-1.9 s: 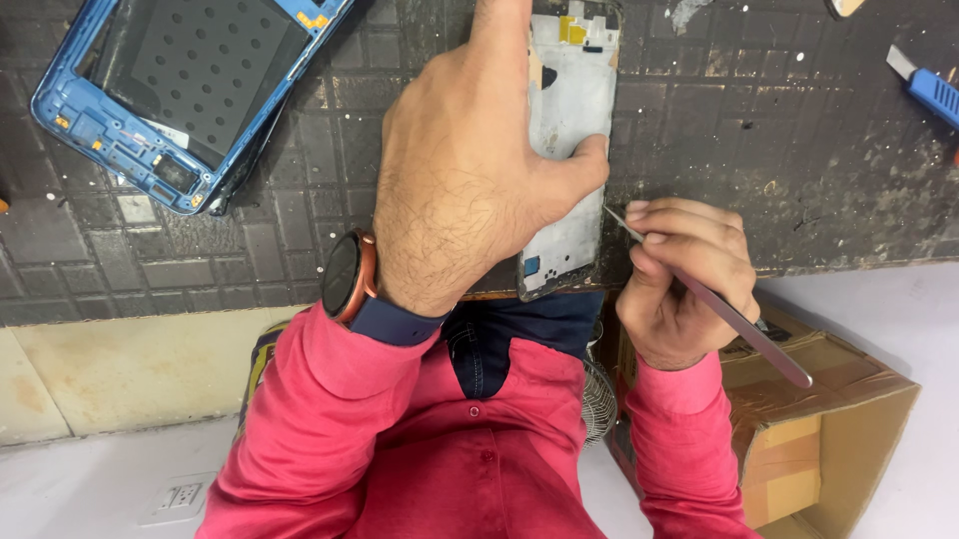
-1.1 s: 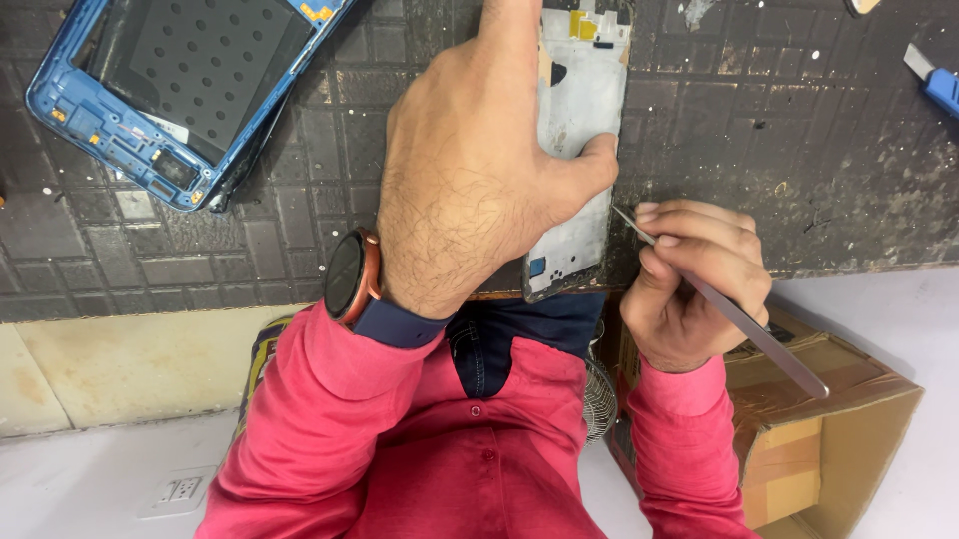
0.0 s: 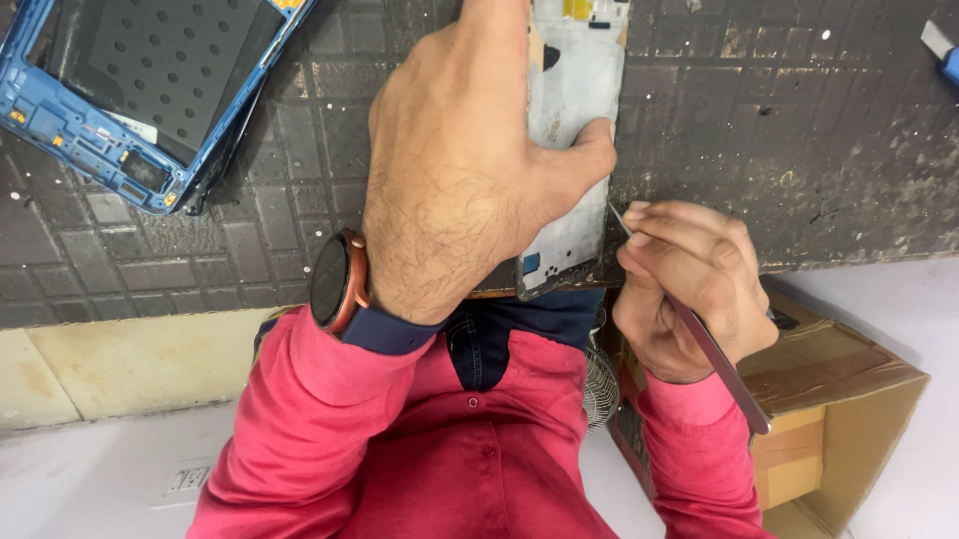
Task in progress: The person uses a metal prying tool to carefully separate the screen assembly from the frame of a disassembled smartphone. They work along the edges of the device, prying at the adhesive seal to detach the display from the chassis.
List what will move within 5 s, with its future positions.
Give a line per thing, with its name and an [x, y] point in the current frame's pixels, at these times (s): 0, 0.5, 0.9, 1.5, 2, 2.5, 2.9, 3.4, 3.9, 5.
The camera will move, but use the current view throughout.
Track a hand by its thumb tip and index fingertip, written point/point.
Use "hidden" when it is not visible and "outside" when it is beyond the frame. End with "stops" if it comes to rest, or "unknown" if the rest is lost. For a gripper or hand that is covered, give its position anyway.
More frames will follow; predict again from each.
silver phone chassis with black rim: [571, 138] [574, 140] [571, 139] [572, 133] [570, 130] [571, 130] [571, 129] [571, 128] [576, 114] [578, 117]
long metal prying tool: [689, 319] [716, 276] [751, 280] [744, 276] [738, 279] [741, 277] [732, 273] [781, 251] [806, 73] [801, 102]
left hand: [598, 112]/outside [598, 126]/[548, 32] [598, 116]/[540, 14] [600, 111]/outside [598, 113]/outside [594, 111]/outside [594, 110]/outside [597, 104]/outside [603, 99]/outside [606, 102]/outside
right hand: [623, 220]/[650, 239] [622, 185]/[652, 198] [641, 190]/[671, 200] [636, 192]/[667, 203] [629, 192]/[665, 205] [631, 193]/[666, 205] [622, 183]/[657, 195] [648, 176]/[676, 188] [699, 92]/[722, 91] [687, 97]/[715, 98]

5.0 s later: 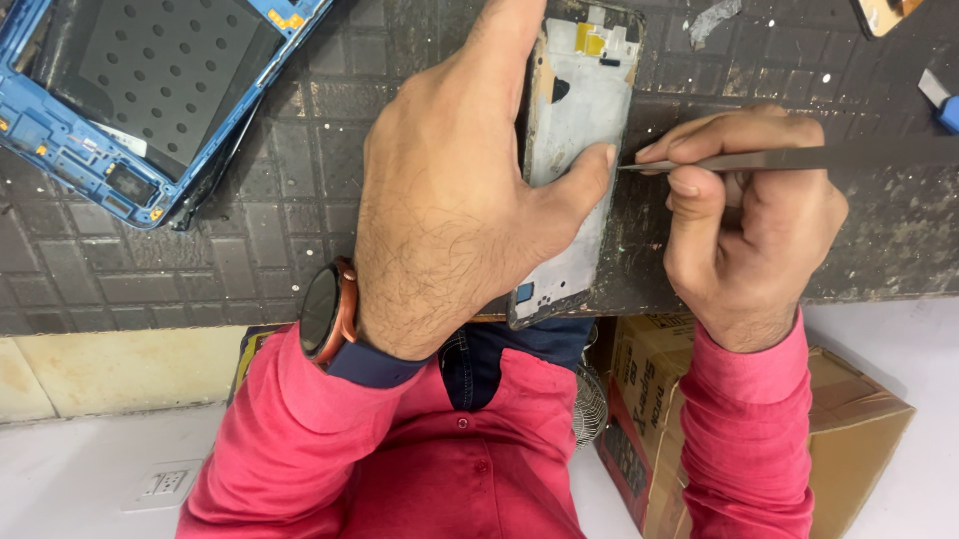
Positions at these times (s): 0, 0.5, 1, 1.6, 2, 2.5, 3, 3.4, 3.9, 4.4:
silver phone chassis with black rim: [572, 162] [571, 164] [571, 169] [574, 169] [574, 165] [578, 167] [578, 177] [575, 215] [561, 216] [573, 211]
long metal prying tool: [791, 159] [783, 179] [778, 157] [780, 172] [780, 179] [777, 186] [838, 189] [863, 175] [785, 264] [677, 350]
left hand: [601, 147]/outside [597, 144]/outside [599, 146]/[555, 5] [601, 149]/[559, 18] [594, 151]/[553, 21] [589, 154]/[551, 39] [599, 154]/[568, 3] [612, 128]/[570, 68] [592, 122]/[547, 39] [601, 130]/[549, 59]
right hand: [681, 145]/[708, 147] [671, 149]/[689, 157] [653, 157]/[665, 172] [646, 167]/[656, 174] [627, 188]/[641, 184] [618, 211]/[633, 206] [742, 184]/[707, 168] [754, 196]/[736, 170] [693, 212]/[738, 193] [627, 295]/[665, 293]

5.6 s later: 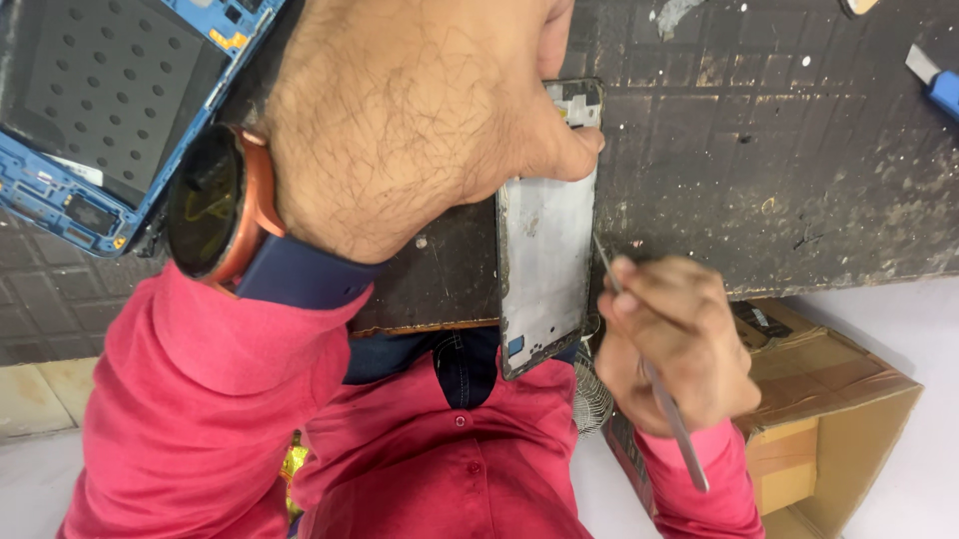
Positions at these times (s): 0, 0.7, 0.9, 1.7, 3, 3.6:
long metal prying tool: [650, 364] [650, 361] [659, 317] [666, 330] [825, 248] [652, 212]
left hand: [588, 149]/[523, 69] [582, 136]/[530, 52] [584, 144]/[535, 61] [579, 154]/[539, 72] [568, 149]/[528, 89] [569, 143]/[530, 88]
right hand: [601, 269]/[627, 287] [603, 247]/[627, 271] [616, 228]/[639, 250] [604, 203]/[633, 232] [686, 206]/[736, 205] [603, 191]/[625, 176]

